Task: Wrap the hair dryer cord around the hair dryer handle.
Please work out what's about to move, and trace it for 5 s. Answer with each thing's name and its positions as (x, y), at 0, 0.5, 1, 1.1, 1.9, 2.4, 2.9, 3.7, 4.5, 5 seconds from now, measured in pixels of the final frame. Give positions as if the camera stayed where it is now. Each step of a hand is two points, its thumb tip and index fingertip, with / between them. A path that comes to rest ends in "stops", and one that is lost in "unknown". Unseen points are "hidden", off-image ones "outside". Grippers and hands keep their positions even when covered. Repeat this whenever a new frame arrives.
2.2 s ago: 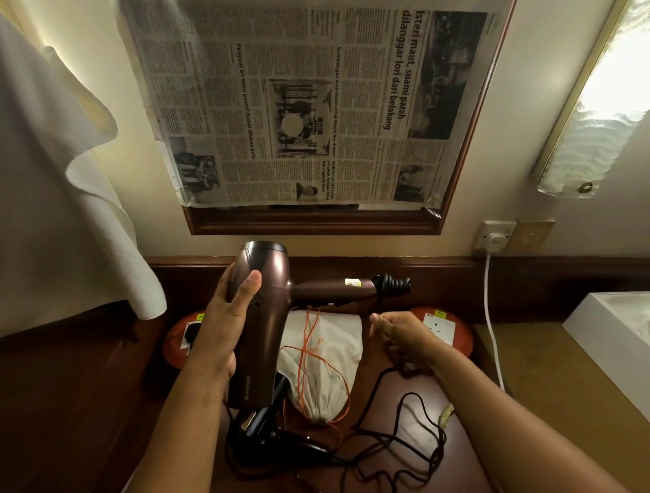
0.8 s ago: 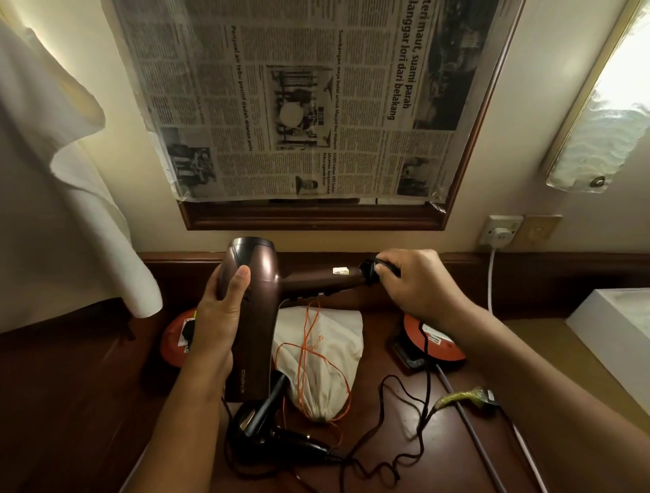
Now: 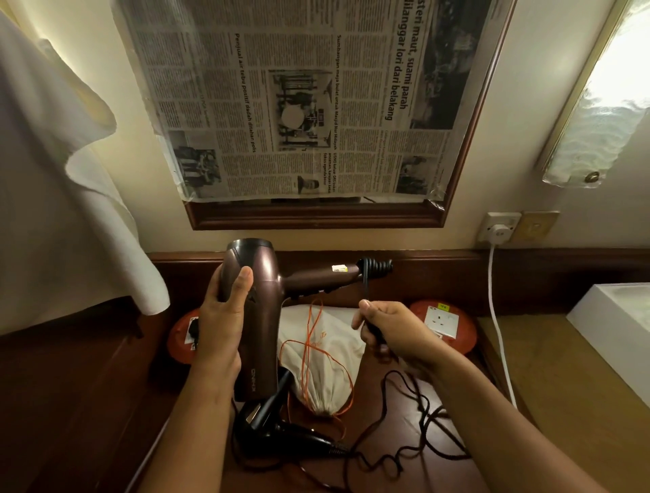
brown hair dryer: (263, 295) (257, 295) (259, 298) (259, 299) (257, 303) (264, 301) (255, 295) (254, 295) (249, 294) (247, 292)
black cord with yellow-tagged plug: (367, 295) (361, 302) (363, 302) (366, 300) (384, 275) (383, 255) (378, 262) (359, 287) (353, 286) (364, 270)
left hand: (250, 268)/(232, 257) (240, 263)/(226, 254) (239, 267)/(235, 256) (242, 267)/(236, 257) (241, 272)/(244, 258) (259, 275)/(233, 248) (243, 272)/(220, 246) (244, 268)/(220, 252) (235, 265)/(221, 253) (230, 266)/(227, 250)
right hand: (363, 299)/(353, 327) (359, 312)/(349, 331) (360, 319)/(355, 341) (363, 313)/(358, 338) (379, 257)/(408, 274) (384, 236)/(387, 238) (380, 257)/(372, 255) (356, 310)/(348, 328) (352, 315)/(340, 341) (366, 290)/(359, 303)

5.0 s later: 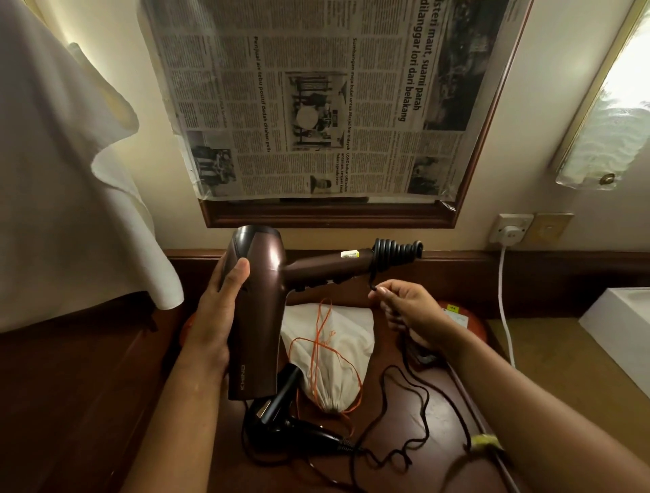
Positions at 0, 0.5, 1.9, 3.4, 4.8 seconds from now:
brown hair dryer: (263, 288) (267, 290) (284, 286) (271, 285) (277, 277)
black cord with yellow-tagged plug: (377, 268) (392, 260) (388, 268) (384, 249) (383, 254)
left hand: (248, 262)/(244, 246) (253, 265)/(253, 245) (281, 259)/(251, 232) (258, 253)/(256, 249) (263, 247)/(236, 232)
right hand: (379, 288)/(371, 301) (393, 238)/(398, 243) (392, 282)/(383, 281) (377, 290)/(373, 320) (388, 267)/(379, 259)

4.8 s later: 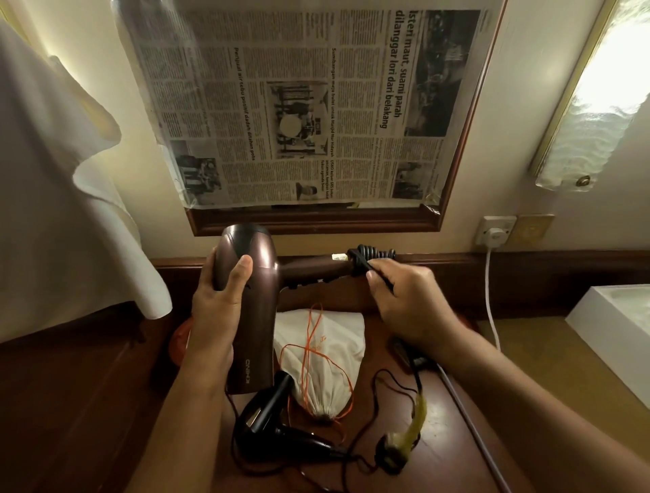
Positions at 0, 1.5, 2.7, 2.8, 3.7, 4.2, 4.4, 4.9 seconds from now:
brown hair dryer: (260, 285) (260, 296) (268, 293) stops
black cord with yellow-tagged plug: (364, 259) (382, 267) (362, 277) (365, 274) (369, 264) (373, 261) (378, 260) (386, 264)
left hand: (245, 255)/(219, 241) (247, 266)/(256, 264) (261, 265)/(235, 246) (260, 267)/(234, 246) (259, 264)/(235, 249) (251, 268)/(244, 255) (252, 268)/(248, 256) (255, 267)/(259, 265)
right hand: (369, 272)/(360, 264) (370, 291)/(366, 311) (368, 287)/(356, 286) (363, 293)/(353, 282) (365, 308)/(355, 280) (367, 322)/(354, 353) (368, 317)/(361, 340) (371, 297)/(372, 327)

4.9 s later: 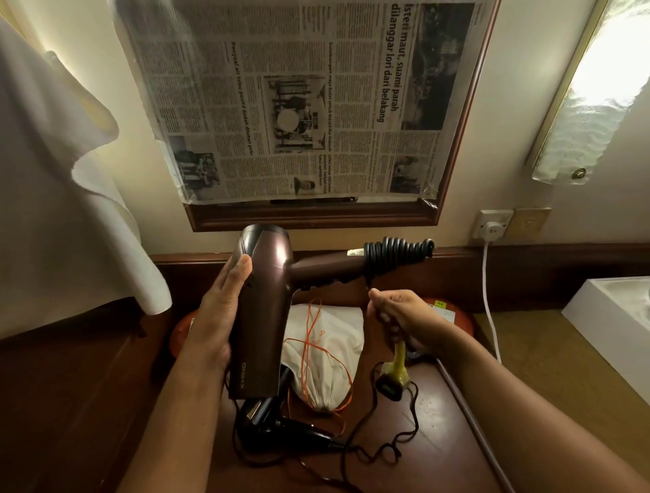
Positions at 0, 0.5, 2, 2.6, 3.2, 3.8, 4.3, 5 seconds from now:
brown hair dryer: (267, 287) (277, 293) (270, 286) (277, 301) (292, 322) (332, 358) (374, 393) (418, 421)
black cord with yellow-tagged plug: (383, 256) (402, 283) (364, 260) (379, 266) (406, 326) (418, 373) (454, 420) (453, 397)
left hand: (253, 259)/(257, 258) (266, 263)/(269, 251) (254, 260)/(232, 249) (262, 269)/(267, 272) (292, 291)/(295, 278) (337, 334)/(317, 324) (379, 369)/(360, 362) (424, 401)/(405, 397)
right hand: (369, 289)/(370, 319) (390, 274)/(392, 280) (344, 317)/(335, 344) (359, 334)/(354, 349) (406, 317)/(403, 314) (412, 326)/(406, 305) (421, 368)/(430, 348) (442, 399)/(453, 407)

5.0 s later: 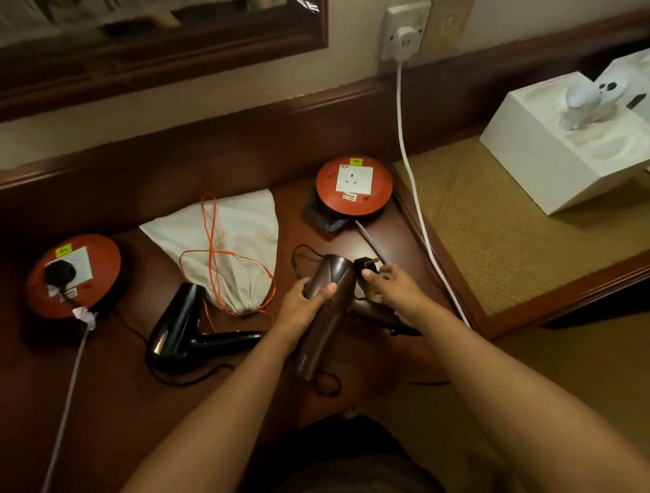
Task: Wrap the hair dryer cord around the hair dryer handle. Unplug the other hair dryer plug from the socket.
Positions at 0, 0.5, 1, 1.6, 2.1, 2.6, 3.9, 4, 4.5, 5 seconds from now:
brown hair dryer: (333, 306) (345, 310) (353, 312) (348, 297) (310, 300) (306, 300) (290, 284) stops
black cord with yellow-tagged plug: (368, 270) (377, 277) (380, 281) (381, 281) (336, 280) (332, 280) (308, 281) (308, 281) hidden hidden
left hand: (338, 283)/(323, 279) (350, 289)/(341, 285) (357, 291)/(330, 281) (345, 316)/(319, 291) (306, 321)/(276, 302) (300, 322)/(272, 300) (88, 315)/(80, 301) (71, 310)/(62, 297) (47, 284)/(37, 271) (67, 277)/(43, 262)
right hand: (360, 271)/(372, 272) (369, 291)/(384, 271) (367, 326)/(376, 269) (363, 316)/(383, 272) (326, 317)/(339, 270) (326, 316)/(337, 276) (127, 291)/(138, 262) (100, 291)/(114, 262) (64, 277)/(77, 255) (74, 275)/(73, 253)

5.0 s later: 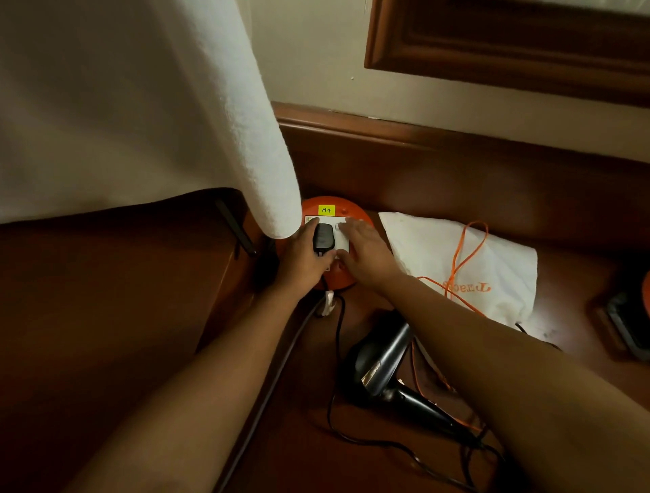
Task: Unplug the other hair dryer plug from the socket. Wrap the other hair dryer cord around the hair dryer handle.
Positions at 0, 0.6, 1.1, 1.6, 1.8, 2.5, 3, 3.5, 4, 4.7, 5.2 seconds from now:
black hair dryer: (381, 368) (381, 368) (381, 368) (381, 368) (381, 368) (381, 368) (381, 368) (381, 368) (379, 358) (370, 356) (383, 303)
black plug: (324, 237) (322, 236) (322, 236) (321, 235) (321, 235) (315, 230) (343, 255) (340, 262) stops
left hand: (336, 252)/(317, 219) (330, 248)/(320, 220) (329, 246)/(320, 221) (330, 248)/(321, 218) (317, 251)/(304, 214) (299, 257)/(293, 218) (311, 289)/(311, 268) (330, 327)/(325, 301) (364, 397)/(347, 358) (350, 420)/(333, 367) (364, 401)/(353, 350)
right hand: (338, 249)/(341, 221) (338, 248)/(340, 219) (338, 248)/(341, 218) (337, 247)/(341, 218) (333, 243)/(339, 218) (310, 243)/(319, 220) (333, 265)/(351, 238) (371, 286)/(376, 255) (436, 423)/(435, 390) (429, 436)/(434, 407) (434, 414)/(437, 410)

